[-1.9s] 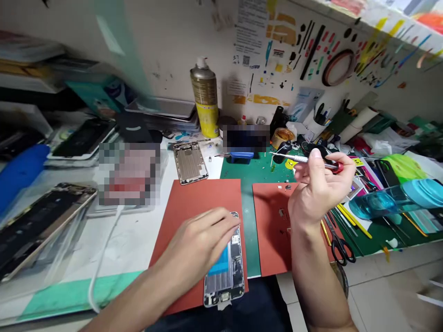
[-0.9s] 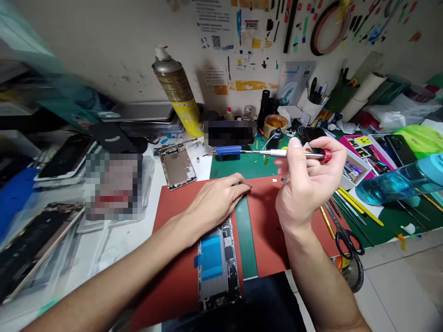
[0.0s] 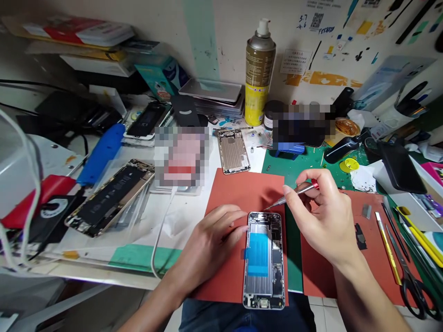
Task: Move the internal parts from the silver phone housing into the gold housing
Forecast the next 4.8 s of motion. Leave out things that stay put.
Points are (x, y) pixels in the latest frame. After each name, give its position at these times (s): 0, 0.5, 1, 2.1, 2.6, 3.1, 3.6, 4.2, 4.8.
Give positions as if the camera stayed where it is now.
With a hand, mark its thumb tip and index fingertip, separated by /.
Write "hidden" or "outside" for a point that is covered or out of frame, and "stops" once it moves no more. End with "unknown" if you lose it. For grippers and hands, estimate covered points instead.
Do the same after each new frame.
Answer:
silver precision screwdriver with red cap: (291, 196) (292, 224) (288, 221) (322, 245) (306, 248) (331, 244) (314, 227) (288, 214) (286, 213)
left hand: (244, 226)/(249, 217) (248, 228)/(253, 217) (250, 225)/(259, 217) (247, 222)/(253, 209) (239, 264)/(243, 246) (256, 298)/(259, 252) (256, 305)/(266, 268) (255, 304)/(264, 272) (255, 304)/(264, 273)
right hand: (286, 189)/(298, 186) (294, 221)/(309, 227) (290, 219)/(304, 223) (321, 247)/(337, 252) (305, 254)/(307, 257) (327, 247)/(361, 232) (310, 230)/(323, 209) (291, 214)/(289, 196) (290, 214)/(286, 197)

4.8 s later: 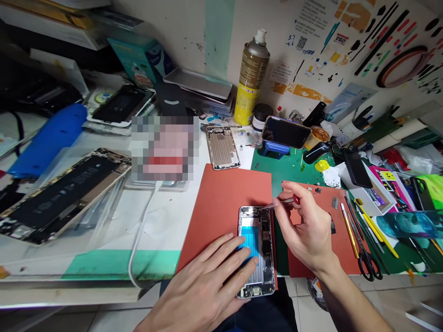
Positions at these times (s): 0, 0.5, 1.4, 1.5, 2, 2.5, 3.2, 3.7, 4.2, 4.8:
silver precision screwdriver with red cap: (279, 203) (268, 204) (270, 204) (275, 202) (276, 202) (288, 207) (299, 227) (328, 261) (324, 261) (323, 261)
left hand: (248, 294)/(257, 262) (251, 299)/(256, 265) (251, 303)/(256, 266) (246, 301)/(257, 268) (242, 301)/(256, 269) (239, 285)/(252, 253) (261, 229)/(262, 235) (308, 203)/(305, 206) (309, 192)/(303, 195) (305, 187)/(301, 190)
right hand: (282, 203)/(280, 188) (270, 201)/(271, 208) (268, 206)/(270, 209) (269, 205)/(271, 207) (271, 205)/(272, 202) (286, 207)/(293, 200) (304, 219)/(309, 219) (326, 259)/(339, 261) (321, 257)/(337, 261) (318, 259)/(336, 261)

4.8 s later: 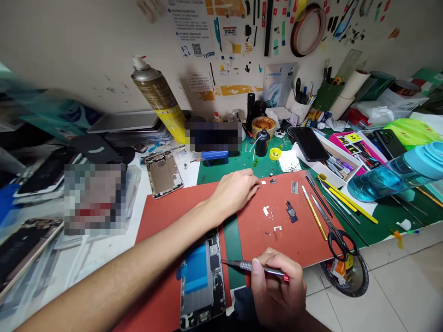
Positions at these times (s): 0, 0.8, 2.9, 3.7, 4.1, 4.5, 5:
silver precision screwdriver with red cap: (255, 268) (254, 268) hidden (207, 258) (205, 258) (205, 262) (210, 268)
silver phone housing with blue film: (202, 275) (202, 275) (213, 287) (212, 290) stops
left hand: (255, 186)/(256, 188) (248, 183)/(254, 187) (179, 276)/(202, 237) (186, 272)/(204, 239) (185, 273)/(204, 240) (181, 272)/(203, 240) (182, 269)/(202, 241)

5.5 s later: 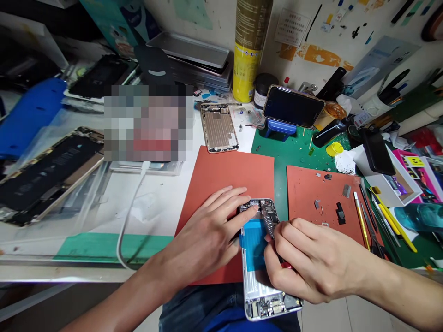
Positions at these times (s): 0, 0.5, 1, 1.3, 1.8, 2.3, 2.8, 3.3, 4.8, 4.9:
silver precision screwdriver with red cap: (273, 236) (273, 232) (276, 231) (275, 231) (272, 229) (275, 232) (276, 231) (288, 234) (302, 233) (306, 240)
silver phone housing with blue film: (267, 257) (268, 254) (267, 247) (268, 246) (267, 251) (266, 253) (267, 253) (265, 252) (260, 247) (260, 242)
left hand: (238, 228)/(260, 211) (239, 226)/(259, 212) (241, 232)/(258, 213) (243, 234)/(258, 213) (238, 229)/(257, 211) (238, 227)/(258, 211) (237, 227)/(258, 211) (242, 237)/(258, 210) (277, 208)/(276, 221) (289, 190)/(286, 199)
right hand: (275, 260)/(271, 255) (276, 252)/(273, 255) (289, 258)/(269, 250) (293, 258)/(269, 250) (278, 248)/(272, 252) (276, 250)/(276, 255) (276, 247)/(271, 249) (298, 259)/(285, 254) (320, 239)/(322, 243) (324, 243)/(328, 249)

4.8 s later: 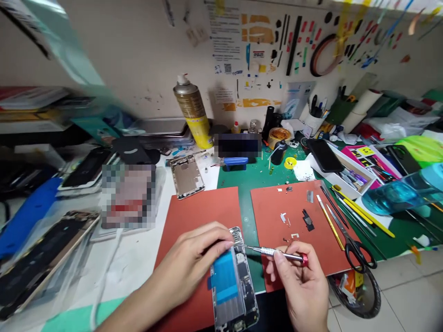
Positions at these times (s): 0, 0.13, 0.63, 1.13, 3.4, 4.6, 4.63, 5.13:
silver precision screwdriver with red cap: (274, 253) (279, 258) (274, 262) (274, 263) (255, 232) stops
metal tweezers: hidden hidden hidden hidden (438, 262) (250, 253) stops
left hand: (230, 237)/(234, 249) (238, 217)/(241, 225) (267, 191)/(268, 195) (270, 188)/(271, 194) unknown
right hand: (278, 255)/(285, 258) (283, 258)/(290, 262) (278, 261)/(285, 266) (278, 263)/(284, 268) (401, 251)/(406, 244) (242, 255)/(238, 246) stops

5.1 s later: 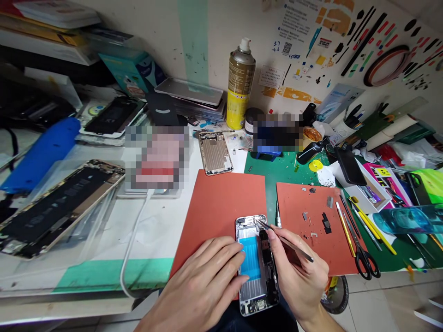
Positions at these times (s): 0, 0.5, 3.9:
metal tweezers: (284, 240) (283, 241) (328, 292)
left hand: (243, 274)/(248, 260) (241, 273)/(249, 259) (208, 280)/(230, 272)
right hand: (273, 240)/(273, 232) (272, 242)/(271, 234) (315, 282)/(311, 276)

